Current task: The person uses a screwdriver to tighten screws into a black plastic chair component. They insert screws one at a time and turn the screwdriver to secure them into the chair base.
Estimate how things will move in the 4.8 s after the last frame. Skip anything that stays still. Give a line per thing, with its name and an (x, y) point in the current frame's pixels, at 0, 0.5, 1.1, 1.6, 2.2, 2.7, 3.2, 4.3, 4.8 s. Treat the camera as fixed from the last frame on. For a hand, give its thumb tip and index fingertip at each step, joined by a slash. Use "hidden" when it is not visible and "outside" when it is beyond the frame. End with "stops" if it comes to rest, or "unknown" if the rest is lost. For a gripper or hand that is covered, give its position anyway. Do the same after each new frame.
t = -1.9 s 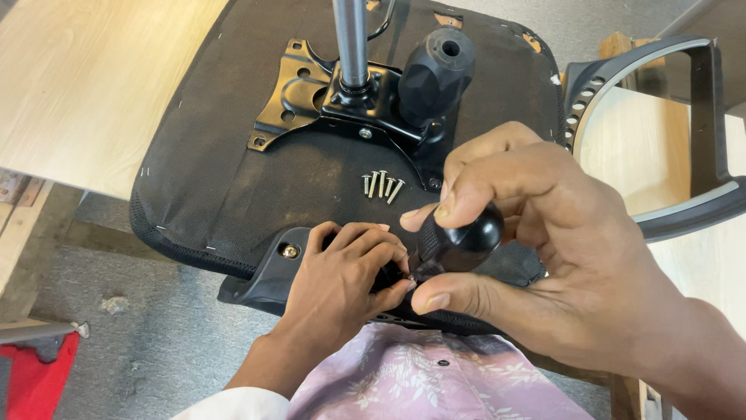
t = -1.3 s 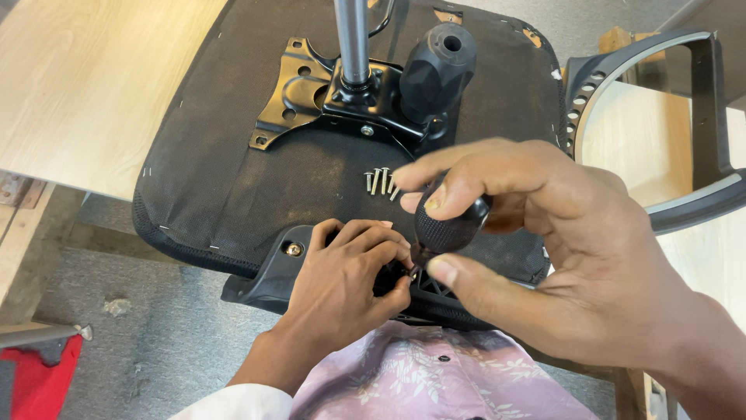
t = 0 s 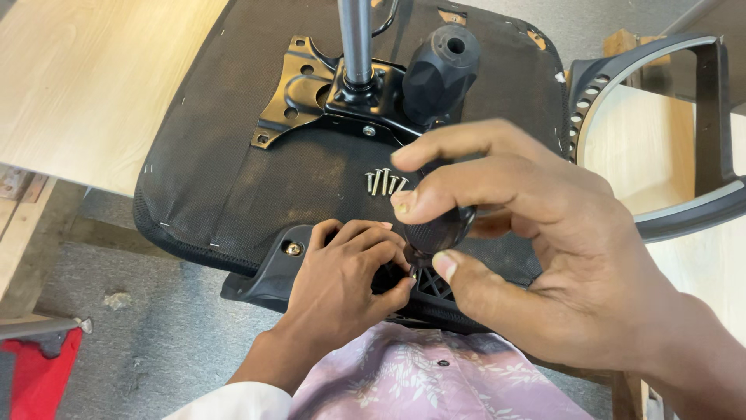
black-handled screwdriver: (436, 226) (431, 215) (425, 212) (460, 195) (448, 217) (451, 212) (461, 231) (445, 226) (447, 222)
left hand: (405, 288)/(396, 272) (410, 284)/(401, 271) (410, 284)/(394, 264) (410, 283)/(402, 272) (415, 283)/(405, 266) (408, 284)/(403, 267) (406, 285)/(401, 270) (422, 311)/(404, 248) (422, 310)/(403, 238)
right hand: (449, 261)/(420, 199) (444, 247)/(414, 176) (444, 254)/(419, 181) (447, 241)/(459, 151) (444, 265)/(443, 187) (459, 248)/(432, 167) (444, 284)/(450, 208) (478, 252)/(449, 186) (486, 242)/(444, 181)

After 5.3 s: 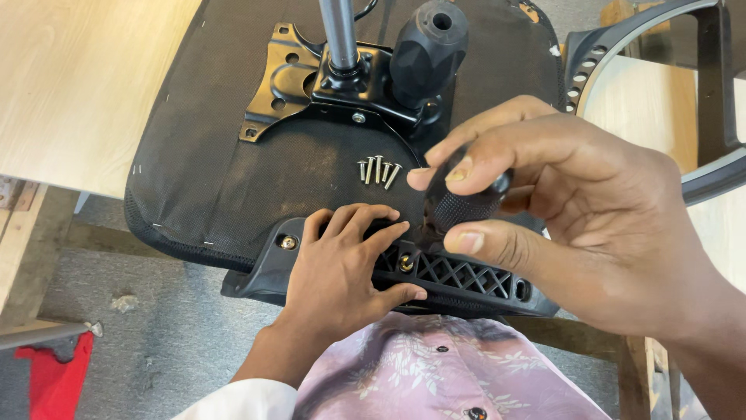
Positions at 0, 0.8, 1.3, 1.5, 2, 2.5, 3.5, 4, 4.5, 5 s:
black-handled screwdriver: (459, 201) (452, 216) (455, 196) (462, 214) (449, 208) (456, 221) (455, 199) (441, 202) (454, 219) (467, 206)
right hand: (467, 238)/(462, 178) (459, 254)/(442, 205) (492, 219)/(455, 162) (468, 259)/(458, 190) (490, 225)/(453, 166) (469, 258)/(456, 199) (489, 229)/(461, 162) (465, 237)/(437, 162) (453, 259)/(439, 204) (462, 247)/(460, 189)

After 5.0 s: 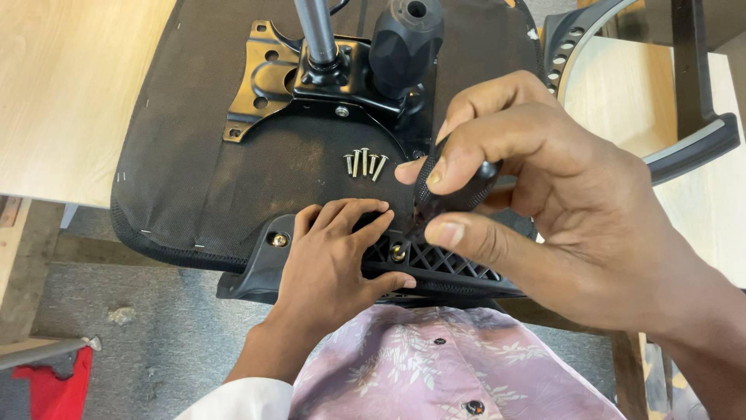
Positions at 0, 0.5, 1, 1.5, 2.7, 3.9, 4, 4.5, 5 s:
black-handled screwdriver: hidden (438, 194) (513, 137) (489, 166) (417, 205) (407, 200) stops
left hand: (408, 287)/(387, 220) (410, 286)/(389, 217) (406, 285)/(385, 216) (385, 256)/(379, 222) (391, 260)/(390, 246) (395, 264)/(382, 250) (395, 261)/(383, 246) (396, 263)/(377, 240) (393, 258)/(378, 242)
right hand: (445, 233)/(438, 174) (425, 245)/(428, 145) (507, 150)/(586, 55) (526, 149)/(562, 116) (442, 237)/(449, 201) (412, 258)/(405, 244) (410, 259)/(401, 247) (411, 261)/(404, 249) (408, 256)/(405, 245)

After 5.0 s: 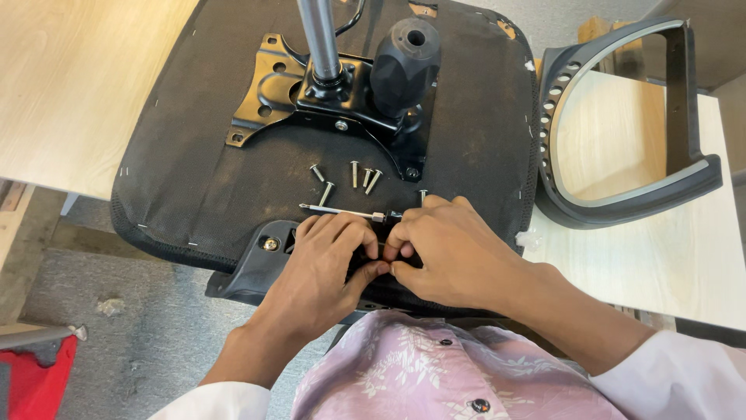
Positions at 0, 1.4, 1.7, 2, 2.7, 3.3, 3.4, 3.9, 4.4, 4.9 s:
black-handled screwdriver: (394, 217) (394, 217) (394, 217) (394, 217) (418, 216) (481, 201) (484, 201) (504, 185) (485, 173) (477, 140)
short brass-toned screw: hidden hidden hidden hidden (384, 193) (367, 187) (370, 188) (397, 195) (394, 198) (389, 196)
left hand: (383, 270)/(370, 253) (378, 284)/(376, 238) (379, 272)/(382, 262) (381, 262)/(382, 253) (379, 201)/(372, 191) (361, 196)/(354, 187) (366, 197)/(358, 189) (395, 203)/(385, 196) (387, 214)/(381, 195) (280, 203)/(262, 185)
right hand: (398, 269)/(397, 258) (380, 275)/(386, 233) (395, 262)/(400, 220) (386, 258)/(396, 212) (446, 232)/(439, 205) (504, 216)/(499, 194) (508, 217)/(500, 192) (526, 203)/(518, 187) (518, 188)/(505, 175) (500, 185)/(482, 152)

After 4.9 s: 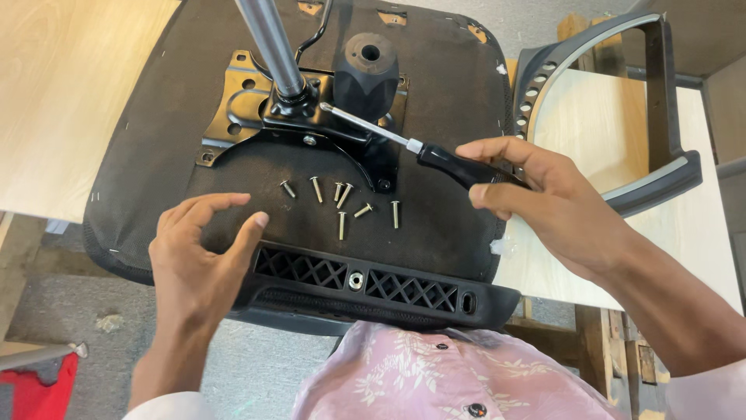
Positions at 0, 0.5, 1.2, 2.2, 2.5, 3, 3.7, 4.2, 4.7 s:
black-handled screwdriver: (438, 157) (441, 181) (423, 153) (277, 178) (231, 184) (163, 187) (48, 227) (26, 255) outside
long silver screw: (342, 225) (342, 225) (342, 225) (342, 225) (342, 225) (313, 233) (237, 199) stops
left hand: (261, 221)/(243, 203) (277, 265)/(249, 219) (277, 266)/(254, 226) (266, 300)/(255, 238) (267, 298)/(256, 236) (263, 299)/(258, 234) (253, 287)/(254, 241) (251, 281)/(253, 236) (252, 282)/(252, 222)
right hand: (475, 196)/(458, 163) (448, 195)/(448, 152) (421, 188)/(422, 113) (343, 207)/(358, 102) (321, 206)/(335, 111) (282, 207)/(290, 117) (224, 235)/(213, 145) (210, 255)/(190, 173) (173, 255)/(154, 176)

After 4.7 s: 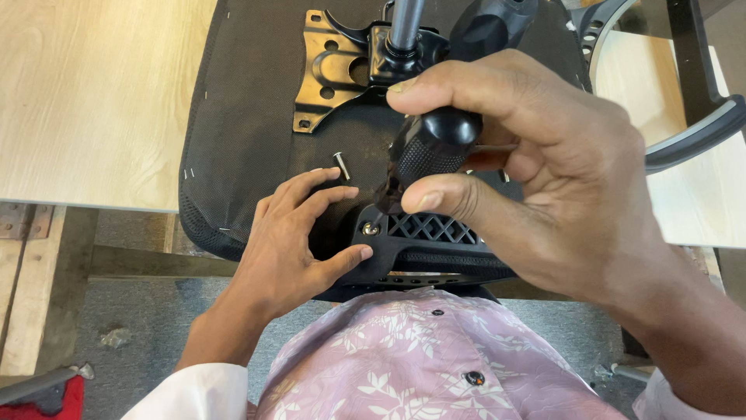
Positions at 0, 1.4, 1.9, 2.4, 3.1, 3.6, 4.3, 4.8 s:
black-handled screwdriver: (424, 156) (397, 147) (397, 145) (383, 146) (384, 152) (393, 159) (376, 176) (382, 156)
left hand: (364, 257)/(352, 193) (372, 238)/(361, 203) (371, 238)/(368, 224) (374, 240)/(365, 222) (373, 240)/(366, 222) (375, 240)/(364, 226) (375, 240)/(356, 230) (379, 244)/(360, 207)
right hand: (421, 198)/(416, 100) (395, 186)/(381, 101) (398, 184)/(387, 99) (407, 177)/(375, 94) (404, 178)/(375, 110) (394, 194)/(382, 117) (391, 230)/(360, 155) (416, 169)/(366, 111)

